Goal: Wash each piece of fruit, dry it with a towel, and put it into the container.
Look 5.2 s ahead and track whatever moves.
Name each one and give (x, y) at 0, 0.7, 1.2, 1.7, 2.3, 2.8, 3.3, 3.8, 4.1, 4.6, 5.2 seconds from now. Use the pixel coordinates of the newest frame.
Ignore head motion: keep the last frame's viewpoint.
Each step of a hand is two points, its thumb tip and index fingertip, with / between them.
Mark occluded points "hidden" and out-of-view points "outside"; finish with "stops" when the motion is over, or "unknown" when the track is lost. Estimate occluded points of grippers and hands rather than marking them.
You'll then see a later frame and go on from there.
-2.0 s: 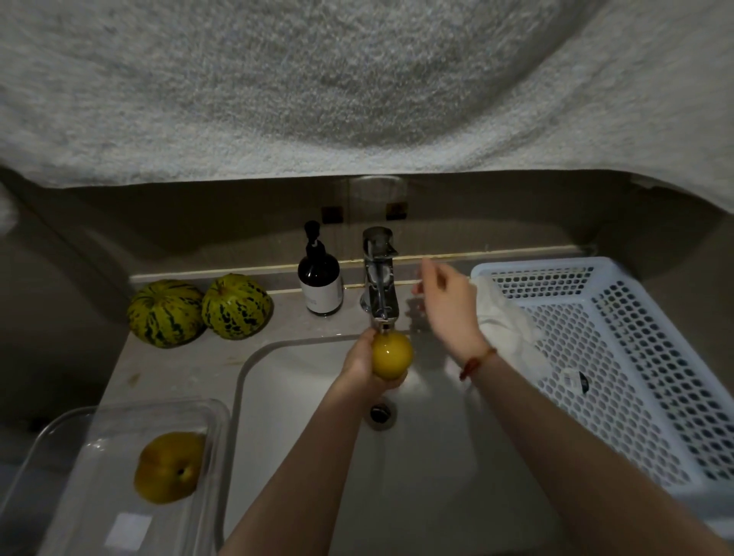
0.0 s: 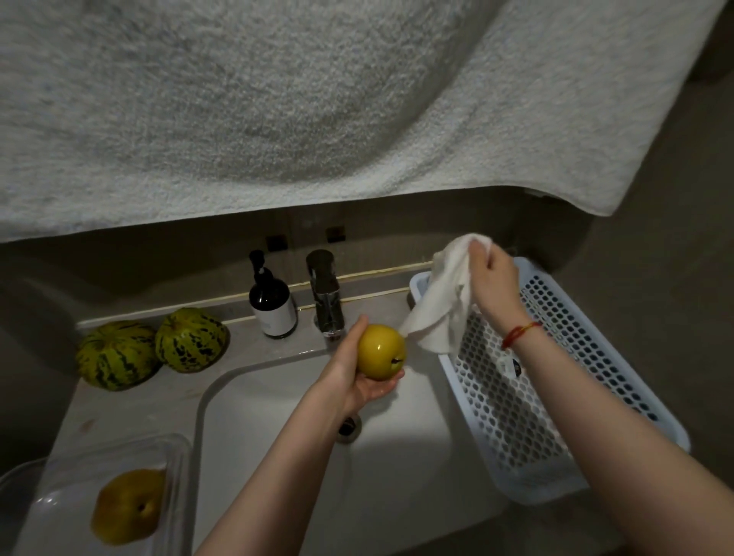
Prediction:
yellow pear: (381, 352) (378, 303) (364, 323) (385, 334) (379, 338) (375, 341) (373, 348) (365, 362) (377, 353) (367, 359) (373, 341)
small white towel: (445, 298) (416, 325) (388, 351) (412, 334) (402, 325) (390, 367) (385, 367) (391, 348) (387, 389) (389, 358) (424, 342)
left hand: (372, 318)/(382, 343) (367, 267)/(386, 273) (357, 281)/(369, 288) (379, 308)/(388, 312) (371, 317)/(395, 316) (361, 322)/(384, 317) (368, 318)/(378, 321) (374, 315)/(395, 325) (380, 332)/(381, 328) (377, 321)/(402, 328) (370, 309)/(373, 316)

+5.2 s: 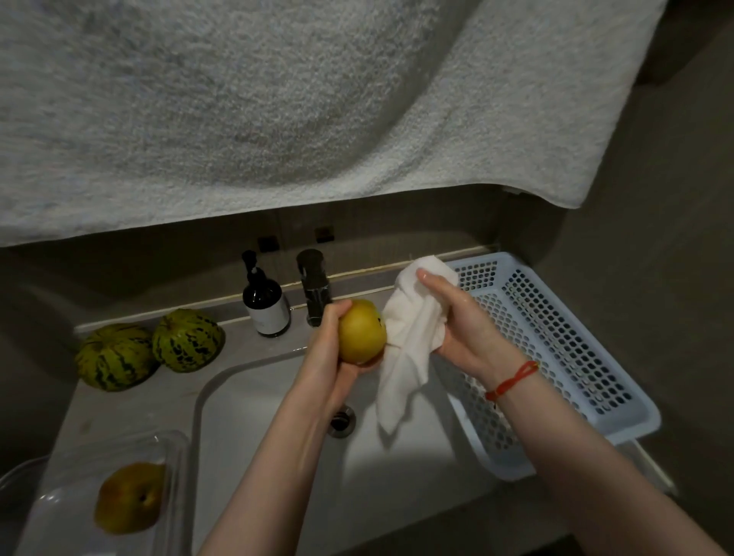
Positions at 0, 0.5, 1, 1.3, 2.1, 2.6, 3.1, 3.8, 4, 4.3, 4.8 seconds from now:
yellow pear: (360, 331) (377, 310) (407, 294) (402, 315) (313, 369) (123, 510) outside outside outside outside outside
small white towel: (409, 332) (437, 332) (432, 328) (430, 329) (415, 333) stops
small green striped melon: (187, 339) (187, 339) (187, 339) (187, 339) (187, 339) (187, 339) (187, 339) (187, 339) (187, 339) (178, 340) (201, 331)
left hand: (357, 301)/(360, 308) (382, 282)/(397, 259) (411, 261)/(401, 277) (393, 291)/(392, 295) (297, 336)/(309, 337) (66, 534)/(61, 510) outside outside outside (81, 420)/(62, 401) (169, 340)/(160, 334)
right hand: (412, 275)/(396, 282) (423, 273)/(406, 276) (441, 282)/(445, 289) (445, 291)/(447, 296) (304, 331)/(302, 322) outside/(97, 486) outside outside outside (133, 373)/(141, 333) (172, 365)/(197, 314)

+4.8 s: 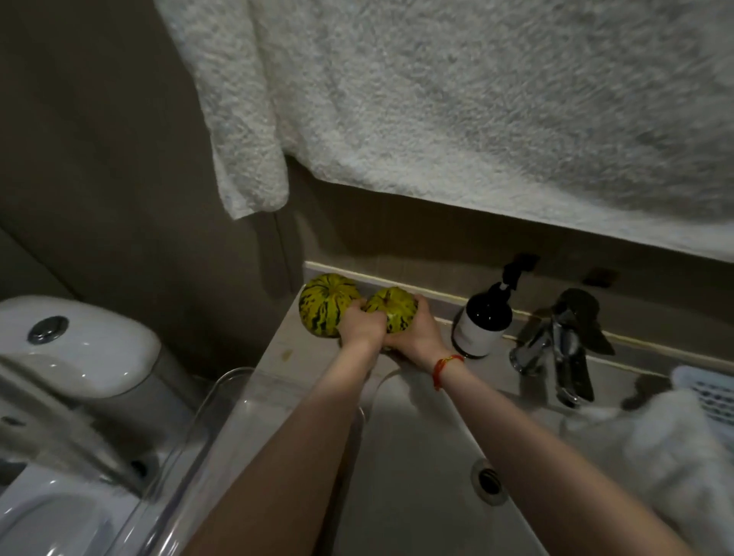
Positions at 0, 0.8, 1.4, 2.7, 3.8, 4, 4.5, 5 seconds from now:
small green striped melon: (391, 311) (429, 380) (484, 421) (509, 426) (508, 412) (509, 415) (512, 424) (499, 424)
left hand: (380, 314)/(369, 301) (439, 371)/(422, 370) (506, 415)/(478, 407) (526, 410)/(527, 396) (529, 390)/(533, 396) (540, 395)/(529, 390) (528, 399)/(531, 397) (513, 398)/(556, 421)
right hand: (372, 339)/(405, 297) (407, 429)/(461, 361) (613, 341)/(588, 371) (552, 394)/(528, 413) (538, 406)/(547, 385) (543, 407)/(550, 393) (548, 410)/(544, 409) (549, 407)/(531, 409)

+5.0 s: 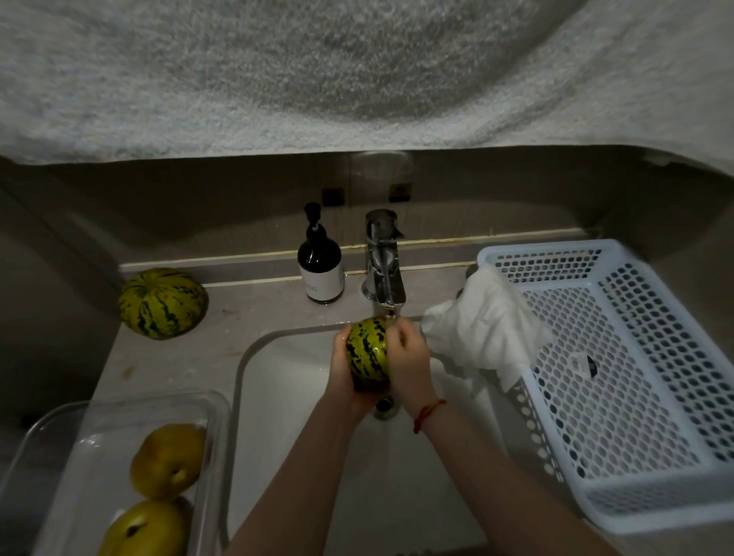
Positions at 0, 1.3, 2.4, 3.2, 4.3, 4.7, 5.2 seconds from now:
small green striped melon: (372, 352) (364, 359) (305, 260) (304, 263) (293, 308) (309, 330) (340, 356)
left hand: (360, 326)/(398, 330) (350, 328)/(354, 340) (276, 223)/(277, 255) (276, 226)/(277, 258) (272, 273)/(308, 275) (285, 293)/(317, 294) (305, 306)/(346, 330)
right hand: (391, 321)/(379, 328) (399, 227)/(413, 267) (296, 209)/(308, 210) (303, 212)/(309, 211) (277, 267)/(271, 258) (291, 284)/(288, 283) (318, 359)/(323, 315)

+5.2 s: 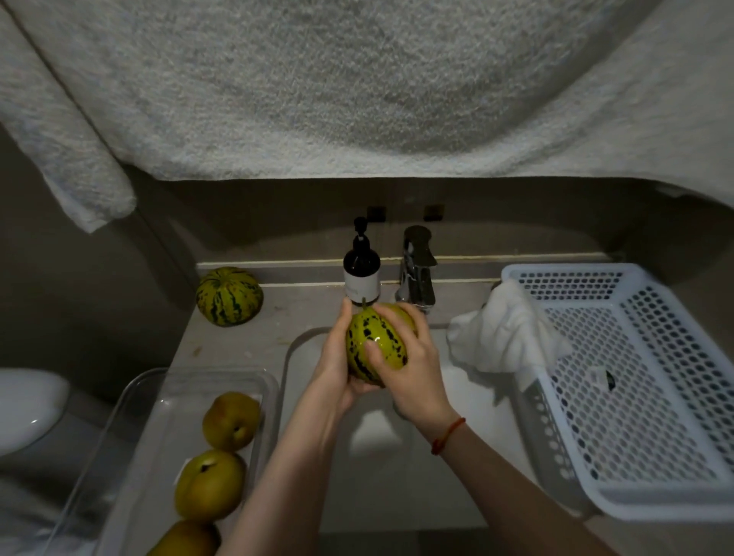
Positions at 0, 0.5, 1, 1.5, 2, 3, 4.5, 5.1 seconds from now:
small green striped melon: (378, 342) (412, 361) (420, 365) (410, 383) (404, 392) (414, 374) (401, 361) (406, 358)
left hand: (352, 299)/(384, 323) (381, 323)/(410, 350) (419, 344)/(414, 325) (418, 355)/(412, 341) (401, 351)/(423, 354) (396, 333)/(415, 343) (391, 331)/(399, 343) (394, 328)/(408, 339)
right hand: (362, 340)/(367, 306) (389, 361)/(410, 327) (429, 325)/(410, 343) (420, 340)/(413, 342) (402, 366)/(392, 351) (428, 349)/(423, 338) (427, 280)/(416, 275) (425, 276)/(414, 263)

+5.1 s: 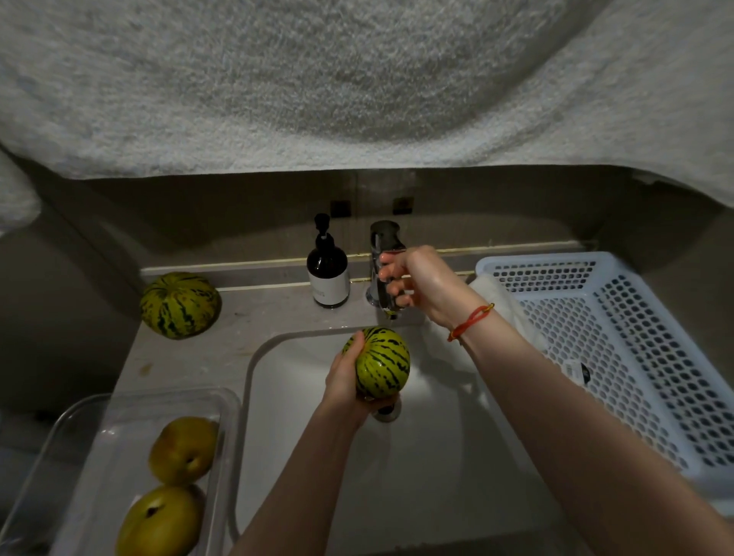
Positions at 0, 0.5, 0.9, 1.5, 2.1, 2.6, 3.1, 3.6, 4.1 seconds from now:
small green striped melon: (378, 362) (384, 360) (384, 360) (380, 352) (372, 346) (406, 352) (392, 359) (382, 348) (386, 355)
left hand: (364, 332)/(380, 341) (368, 331)/(383, 341) (381, 329)/(376, 329) (368, 318)/(398, 332) (374, 318)/(369, 318) (400, 319)/(411, 329) (368, 325)/(384, 327) (364, 319)/(372, 317) (374, 325)/(387, 326)
right hand: (394, 278)/(381, 265) (404, 281)/(391, 266) (384, 322)/(380, 331) (382, 324)/(379, 325) (382, 318)/(368, 326) (400, 344)/(418, 322) (395, 335)/(394, 331) (398, 321)/(381, 331) (397, 320)/(379, 337)

